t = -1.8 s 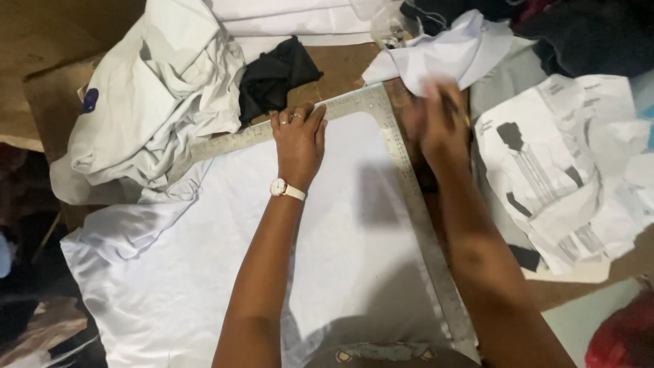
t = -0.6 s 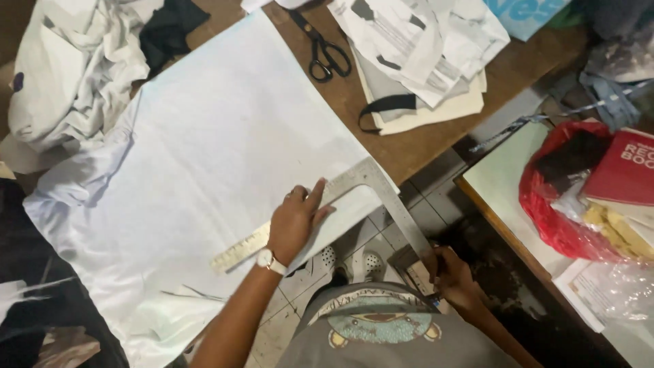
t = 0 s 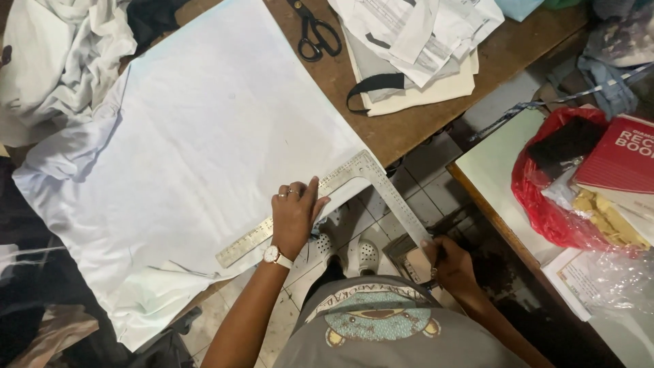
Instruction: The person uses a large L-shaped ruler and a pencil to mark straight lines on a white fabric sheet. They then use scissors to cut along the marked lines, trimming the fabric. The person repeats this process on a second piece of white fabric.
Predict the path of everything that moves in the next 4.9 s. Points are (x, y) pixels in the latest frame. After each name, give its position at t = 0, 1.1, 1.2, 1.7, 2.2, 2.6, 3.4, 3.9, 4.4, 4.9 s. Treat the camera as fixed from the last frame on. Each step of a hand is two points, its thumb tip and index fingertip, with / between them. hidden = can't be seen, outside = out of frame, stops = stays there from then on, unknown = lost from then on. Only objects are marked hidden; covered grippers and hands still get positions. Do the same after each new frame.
metal L-shaped ruler: (394, 199) (394, 200) (394, 199) (391, 196) (390, 193) (390, 192) (379, 178) (265, 76) (260, 65) (265, 70)
black pencil: (434, 261) (442, 175) (394, 154) (366, 133) (366, 133) (363, 133) (370, 175) (375, 203) (366, 199) (366, 204)
left hand: (328, 198)/(316, 181) (329, 195)/(320, 179) (329, 195)/(320, 179) (329, 195)/(321, 178) (329, 195)/(320, 178) (329, 195)/(320, 177) (295, 177)/(293, 153) (185, 62)/(187, 43) (245, 65)/(236, 47) (253, 67)/(242, 47)
right hand: (424, 247)/(428, 247) (428, 166)/(415, 149) (386, 149)/(372, 148) (349, 143)/(350, 150) (348, 144)/(349, 150) (347, 145)/(348, 152) (462, 295)/(471, 286) (360, 195)/(363, 185) (354, 193)/(353, 182) (349, 222)/(353, 188)

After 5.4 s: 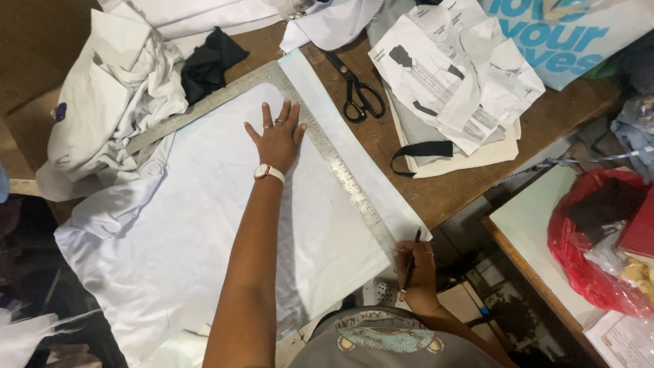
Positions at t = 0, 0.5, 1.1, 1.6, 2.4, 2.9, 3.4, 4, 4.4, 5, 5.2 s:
black pencil: (411, 263) (424, 270) (426, 272) (326, 96) (300, 73) (302, 80) (315, 99) (300, 49) (302, 68) (336, 122) (333, 118)
left hand: (303, 123)/(296, 105) (303, 124)/(295, 105) (304, 125)/(296, 113) (324, 151)/(302, 116) (323, 147)/(305, 119) (324, 147)/(305, 119) (324, 145)/(304, 117) (326, 148)/(305, 118) (325, 148)/(304, 117) (327, 149)/(316, 127) (338, 163)/(315, 124)
right hand: (398, 253)/(398, 246) (413, 261)/(415, 258) (418, 259)/(420, 252) (320, 100)/(323, 93) (302, 76)/(295, 67) (304, 83)/(295, 75) (317, 105)/(307, 100) (293, 53)/(291, 54) (296, 71)/(291, 68) (334, 115)/(328, 117) (334, 120)/(328, 118)

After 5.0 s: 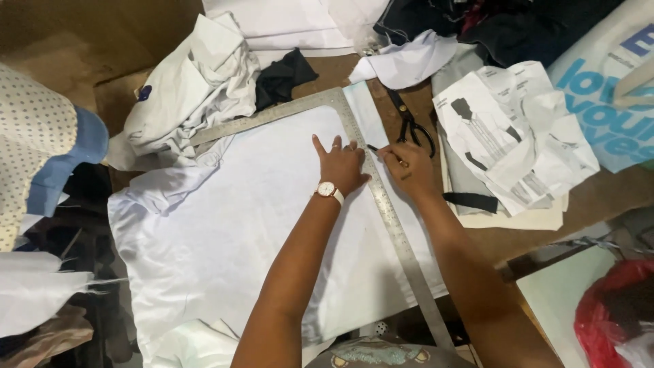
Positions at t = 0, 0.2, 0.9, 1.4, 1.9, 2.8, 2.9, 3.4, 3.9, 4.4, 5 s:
metal L-shaped ruler: (363, 155) (363, 153) (363, 153) (363, 154) (363, 156) (362, 154) (363, 154) (380, 151) (519, 60) (488, 96) (481, 99)
black pencil: (386, 155) (385, 152) (425, 231) (438, 247) (438, 265) hidden hidden hidden hidden hidden hidden
left hand: (369, 178)/(363, 155) (378, 194)/(364, 152) (384, 212)/(371, 167) (389, 222)/(373, 174) (391, 226)/(373, 174) (405, 247)/(380, 182) (405, 245)/(380, 179) (386, 208)/(362, 169) (337, 192)/(323, 167) (401, 198)/(395, 173) (320, 194)/(301, 173)
right hand: (386, 149)/(380, 149) (385, 153)/(379, 151) (428, 229)/(417, 231) (442, 257)/(430, 253) (432, 264)/(426, 262) (480, 340)/(485, 359) (498, 340)/(480, 335) (454, 321)/(461, 323) (530, 249)/(548, 249) (454, 159)/(479, 126) (412, 110)/(427, 78)

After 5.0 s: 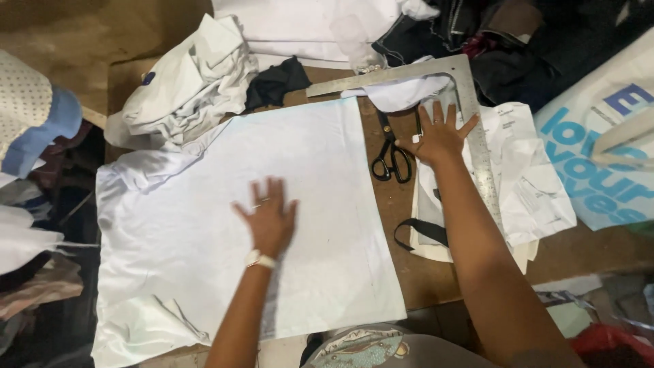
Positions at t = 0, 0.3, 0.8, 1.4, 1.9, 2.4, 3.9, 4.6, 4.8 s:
black tailor's scissors: (389, 145) (388, 141) (388, 135) (408, 227) (441, 349) outside (391, 357) (389, 354) (386, 336)
left hand: (295, 203)/(281, 180) (260, 218)/(238, 199) (260, 216)/(238, 198) (261, 218)/(239, 198) (359, 278)/(356, 242) (365, 292)/(364, 253) (370, 311)/(363, 256) stops
right hand: (400, 137)/(422, 107) (394, 151)/(398, 156) (387, 168)/(393, 150) (414, 241)/(399, 238) outside/(431, 355) outside outside/(382, 360) (380, 359)/(384, 359) (378, 347)/(382, 345)

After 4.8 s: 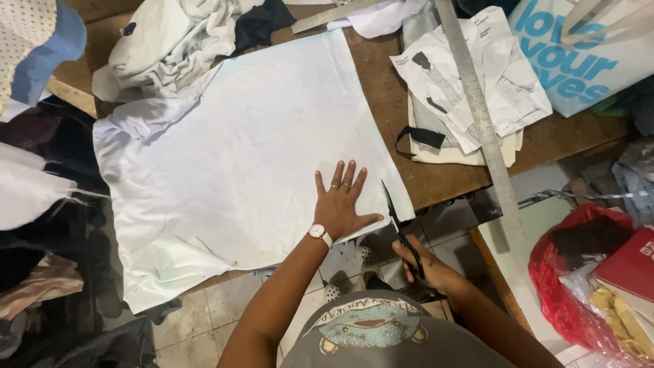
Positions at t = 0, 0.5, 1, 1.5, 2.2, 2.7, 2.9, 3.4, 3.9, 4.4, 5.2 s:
black tailor's scissors: (400, 232) (398, 222) (395, 213) (393, 204) (384, 190) (378, 177) (380, 180) (376, 173) (374, 165) (368, 153) (358, 128)
left hand: (384, 218)/(366, 171) (385, 219)/(364, 171) (385, 219)/(364, 171) (385, 219)/(363, 171) (383, 220)/(365, 171) (383, 221)/(365, 171) (376, 207)/(358, 162) (372, 189)/(340, 146) (372, 190)/(340, 145) (373, 193)/(351, 151) (377, 199)/(374, 171)
right hand: (394, 244)/(396, 250) (393, 234)/(396, 240) (389, 224)/(395, 234) (387, 213)/(397, 220) (378, 199)/(385, 213) (370, 185)/(380, 201) (371, 188)/(383, 200) (367, 182)/(377, 192) (362, 169)/(374, 183) (357, 156)/(369, 170) (345, 124)/(359, 149)

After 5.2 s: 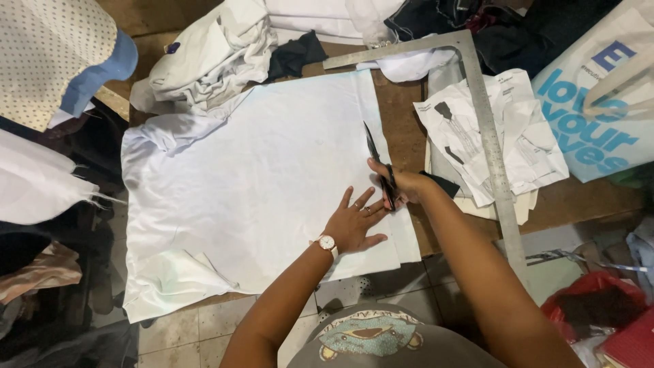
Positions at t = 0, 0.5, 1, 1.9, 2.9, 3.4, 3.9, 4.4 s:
black tailor's scissors: (378, 165) (376, 155) (372, 143) (365, 130) (356, 105) (356, 101) (356, 94) (400, 109)
left hand: (388, 237)/(389, 208) (388, 237)/(391, 208) (389, 237)/(391, 207) (386, 237)/(389, 208) (386, 220)/(390, 186) (387, 219)/(391, 185) (386, 216)/(391, 182) (347, 170)/(346, 140)
right hand: (366, 160)/(376, 183) (363, 151)/(373, 176) (359, 138)/(366, 163) (353, 126)/(360, 145) (346, 100)/(353, 124) (345, 95)/(352, 115) (344, 86)/(353, 107) (389, 123)/(405, 122)

